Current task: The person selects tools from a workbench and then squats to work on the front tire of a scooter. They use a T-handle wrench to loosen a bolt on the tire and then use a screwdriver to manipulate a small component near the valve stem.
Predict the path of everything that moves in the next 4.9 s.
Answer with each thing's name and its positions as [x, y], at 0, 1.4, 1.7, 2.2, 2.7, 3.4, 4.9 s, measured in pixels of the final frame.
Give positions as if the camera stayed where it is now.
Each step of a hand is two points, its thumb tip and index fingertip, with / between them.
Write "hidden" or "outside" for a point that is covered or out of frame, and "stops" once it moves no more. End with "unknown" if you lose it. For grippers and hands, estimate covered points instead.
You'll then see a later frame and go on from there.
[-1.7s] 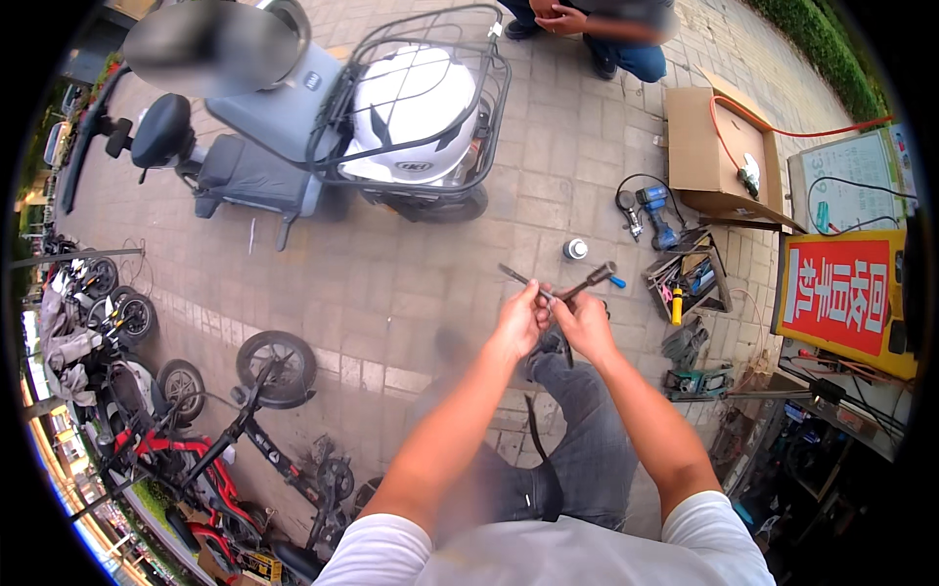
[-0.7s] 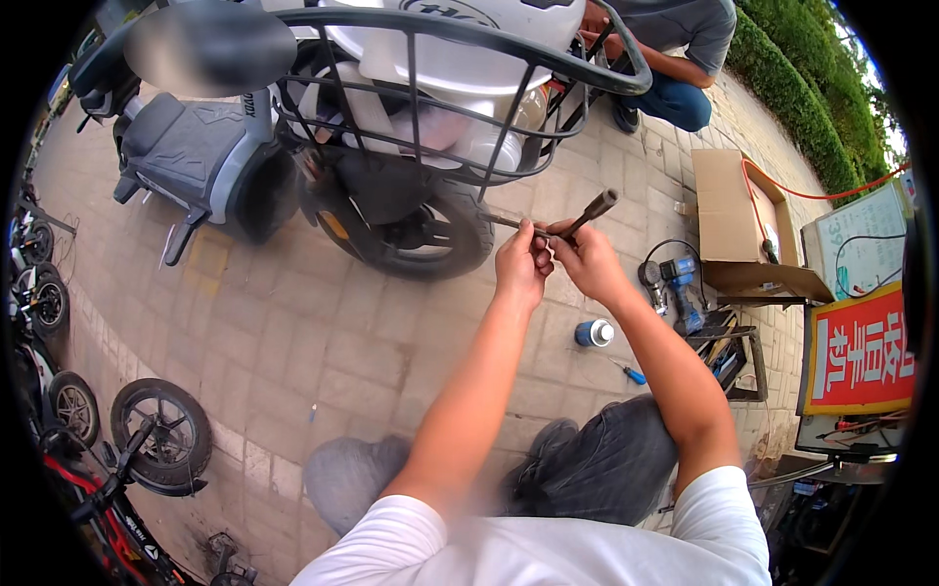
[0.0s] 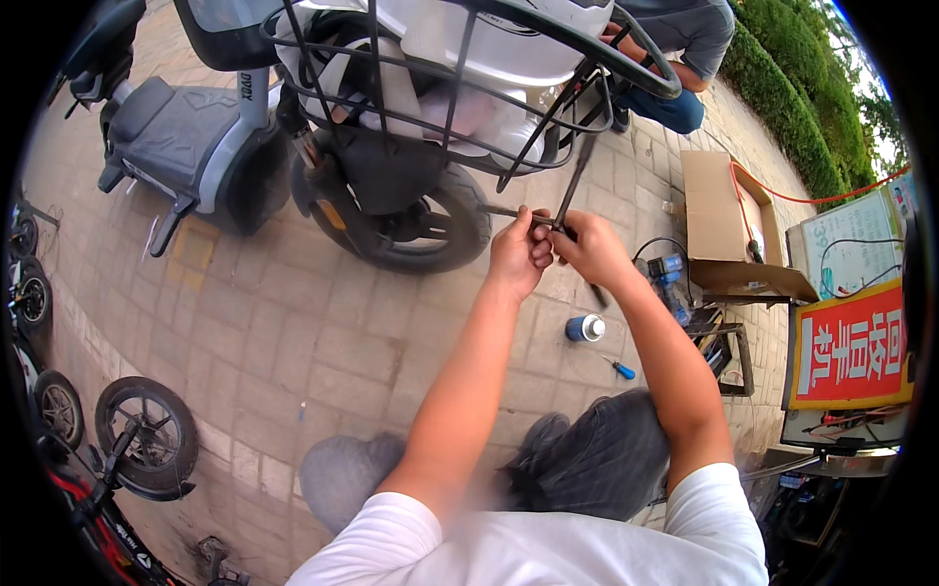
Y-shaped metal socket wrench: [558, 224] [562, 226] [567, 234] [567, 223] [586, 210] [603, 222] [599, 241]
left hand: [524, 206]/[545, 215] [525, 206]/[546, 213] [527, 211]/[547, 218] [520, 205]/[543, 210] [543, 196]/[560, 202] [551, 204]/[569, 207] [559, 217]/[576, 222]
right hand: [552, 243]/[552, 242] [547, 303]/[560, 315] [625, 187]/[602, 217] [592, 238]/[586, 267] [597, 267]/[595, 298] [622, 226]/[617, 255] [663, 198]/[649, 251]

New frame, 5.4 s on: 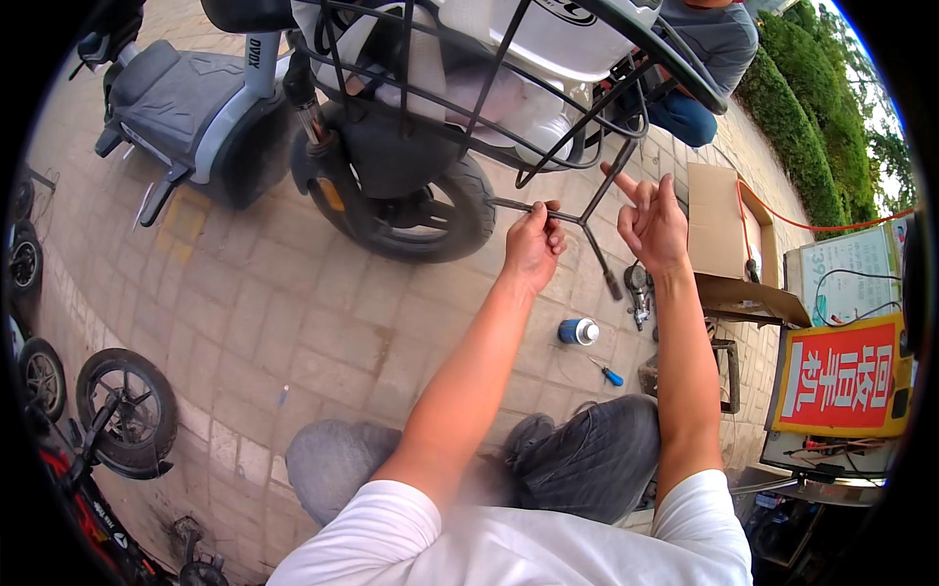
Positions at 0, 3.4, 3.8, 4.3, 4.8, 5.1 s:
Y-shaped metal socket wrench: [582, 221] [624, 298] [620, 312] [601, 309] stops
left hand: [538, 202]/[556, 205] [684, 224]/[680, 257] [682, 276]/[667, 306] [575, 321]/[567, 339] [556, 345]/[577, 313] [556, 345]/[583, 324]
right hand: [671, 174]/[646, 212] [677, 278]/[662, 273] [689, 300]/[678, 302] [649, 400]/[655, 400] [637, 401]/[650, 394] [603, 396]/[609, 384]

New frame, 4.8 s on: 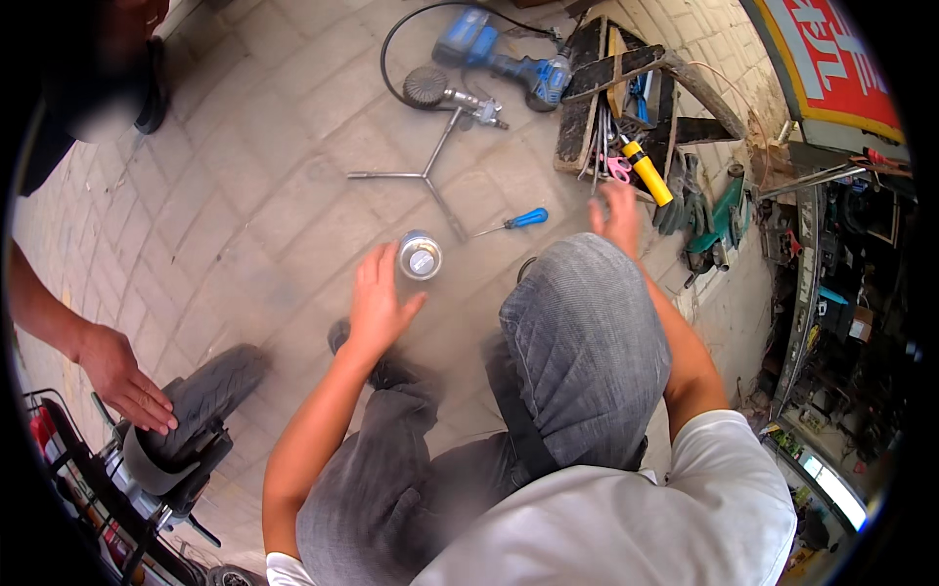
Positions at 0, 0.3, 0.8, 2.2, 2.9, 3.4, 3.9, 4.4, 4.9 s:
blue-handled screwdriver-like tool: [519, 221] [519, 220] [503, 191] [303, 276] [318, 192] [342, 204] [346, 212] [340, 209] [328, 209]
small blue glue can: [420, 255] [423, 257] [348, 261] [309, 307] [333, 295] [361, 274] [370, 266] [357, 261] [344, 266]
silver can cap with applicator brush: [420, 262] [422, 262] [341, 260] hidden [325, 295] [357, 262] hidden hidden hidden
left hand: [414, 295]/[392, 245] [420, 283]/[418, 235] [364, 274]/[327, 238] [344, 300]/[290, 280] [364, 296]/[304, 278] [387, 284]/[334, 260] [389, 275]/[343, 257] [379, 275]/[339, 268] [372, 269]/[330, 263]
right hand: [592, 205]/[602, 185] [543, 239]/[537, 219] [521, 206]/[512, 191] [291, 300]/[322, 269] [313, 214]/[335, 204] [321, 226]/[348, 217] [339, 241]/[361, 227] [337, 232]/[362, 215] [326, 232]/[344, 208]

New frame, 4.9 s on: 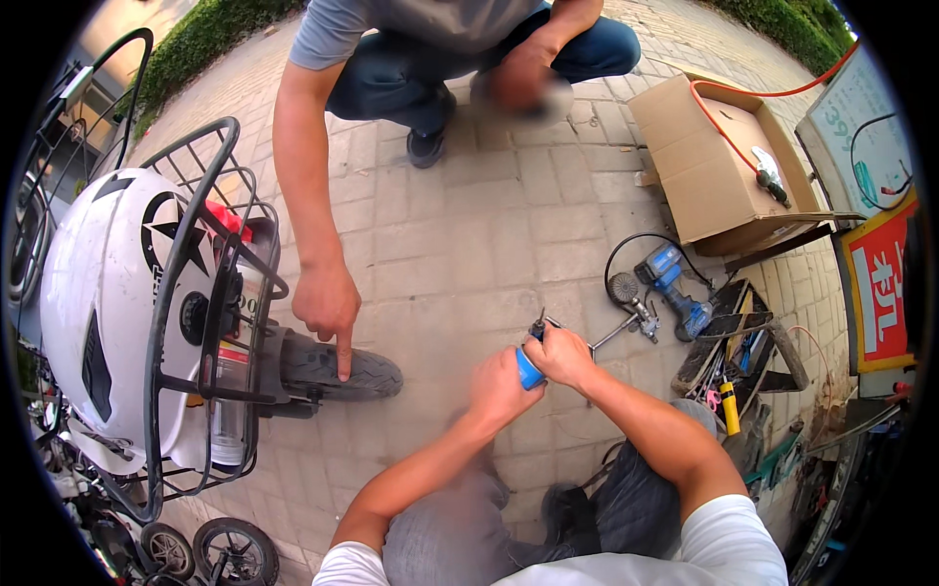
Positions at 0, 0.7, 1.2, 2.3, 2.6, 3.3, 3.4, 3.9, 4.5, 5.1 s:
blue-handled screwdriver-like tool: [538, 328] [535, 376] [530, 394] [520, 376] [522, 376] [534, 381] [533, 376] [529, 377] [524, 379] [524, 384]
small blue glue can: [527, 369] [511, 422] [503, 430] [486, 378] [488, 381] [487, 366] stops
silver can cap with applicator brush: hidden hidden hidden [483, 378] [487, 384] [473, 369] [464, 370] [438, 379] stops
left hand: [542, 382]/[519, 361] [529, 417]/[539, 386] [496, 433]/[534, 408] [491, 388]/[476, 363] [495, 395]/[483, 369] [481, 379]/[467, 359] [473, 381]/[459, 361] [448, 385]/[438, 374] [436, 379]/[435, 380] [440, 378]/[440, 375]
right hand: [532, 341]/[542, 334] [522, 389]/[515, 359] [518, 399]/[507, 368] [509, 376]/[504, 380] [512, 378]/[506, 381] [531, 382]/[533, 390] [531, 377]/[534, 384] [528, 379]/[533, 382] [522, 383]/[527, 382] [521, 390]/[527, 385]

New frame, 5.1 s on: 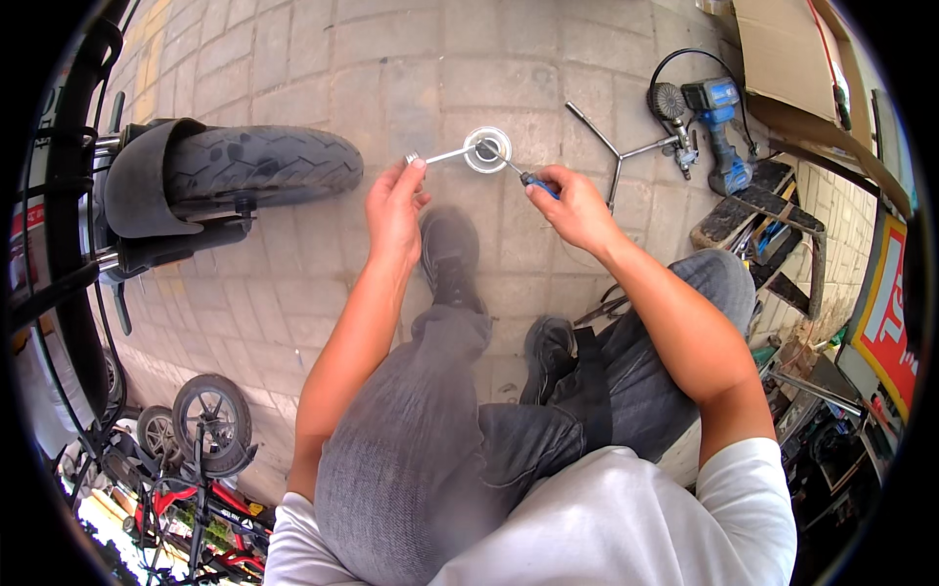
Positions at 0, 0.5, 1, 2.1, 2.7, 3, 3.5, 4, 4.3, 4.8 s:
blue-handled screwdriver-like tool: [534, 182] [536, 182] [533, 179] [519, 196] [519, 229] [521, 227] [554, 208] [552, 201] [515, 182] [350, 191]
silver can cap with applicator brush: [414, 161] [439, 164] [440, 163] [442, 164] [442, 161] [446, 160] [480, 149] [491, 152] stops
left hand: [419, 162]/[418, 159] [453, 175]/[430, 157] [452, 174]/[429, 155] [457, 178]/[433, 157] [456, 172]/[432, 153] [459, 174]/[434, 151] [485, 166]/[472, 137] [494, 167]/[487, 140] [498, 169]/[485, 130] [292, 205]/[295, 195]
right hand: [530, 190]/[536, 184] [534, 191]/[541, 185] [528, 184]/[538, 179] [512, 177]/[513, 187] [513, 213]/[516, 223] [514, 213]/[521, 222] [547, 197]/[550, 204] [546, 199]/[545, 195] [509, 194]/[511, 172] [363, 202]/[349, 182]

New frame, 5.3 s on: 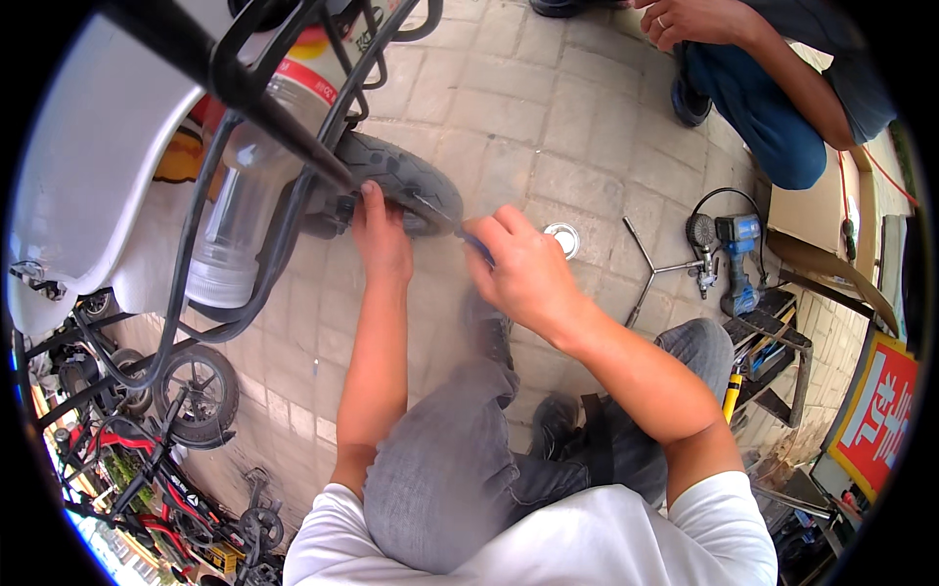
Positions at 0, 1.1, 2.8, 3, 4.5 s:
blue-handled screwdriver-like tool: [472, 240] [417, 206] hidden hidden [554, 242]
left hand: [361, 184]/[376, 172] [368, 184]/[380, 176] [340, 193]/[371, 188] [343, 191]/[383, 182] [606, 367]/[608, 355]
right hand: [477, 249]/[474, 231] [418, 206]/[435, 225] [406, 232]/[414, 233] [392, 228]/[403, 232] [758, 344]/[759, 347]

